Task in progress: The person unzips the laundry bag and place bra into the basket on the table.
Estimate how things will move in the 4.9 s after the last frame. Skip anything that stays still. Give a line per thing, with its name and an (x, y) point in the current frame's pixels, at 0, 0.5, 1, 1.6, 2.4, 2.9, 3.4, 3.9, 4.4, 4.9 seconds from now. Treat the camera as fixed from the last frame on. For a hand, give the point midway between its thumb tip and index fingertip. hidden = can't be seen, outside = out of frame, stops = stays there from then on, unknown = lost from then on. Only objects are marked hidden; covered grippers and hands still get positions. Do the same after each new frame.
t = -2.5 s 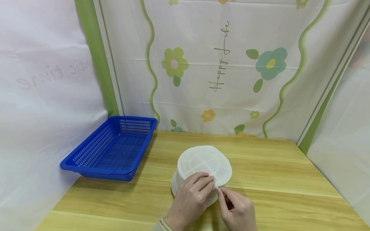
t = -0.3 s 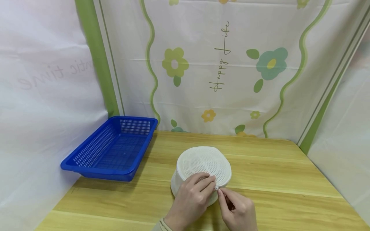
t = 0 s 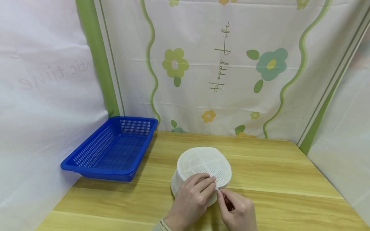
right hand: (219, 196) (220, 195) (224, 194) (221, 195) (221, 194) (224, 193) (227, 193) (224, 196) stops

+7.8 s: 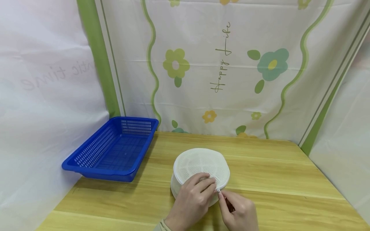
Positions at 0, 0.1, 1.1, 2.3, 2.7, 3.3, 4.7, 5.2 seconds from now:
right hand: (219, 197) (220, 197) (223, 195) (220, 196) (224, 195) (223, 195) (223, 194) (227, 193)

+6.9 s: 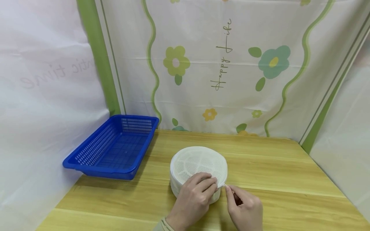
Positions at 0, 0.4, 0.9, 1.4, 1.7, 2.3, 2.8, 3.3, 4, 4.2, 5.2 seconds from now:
right hand: (227, 192) (227, 191) (222, 194) (221, 194) (220, 195) (221, 196) (221, 196) (224, 193) (220, 197) (221, 196) (228, 192)

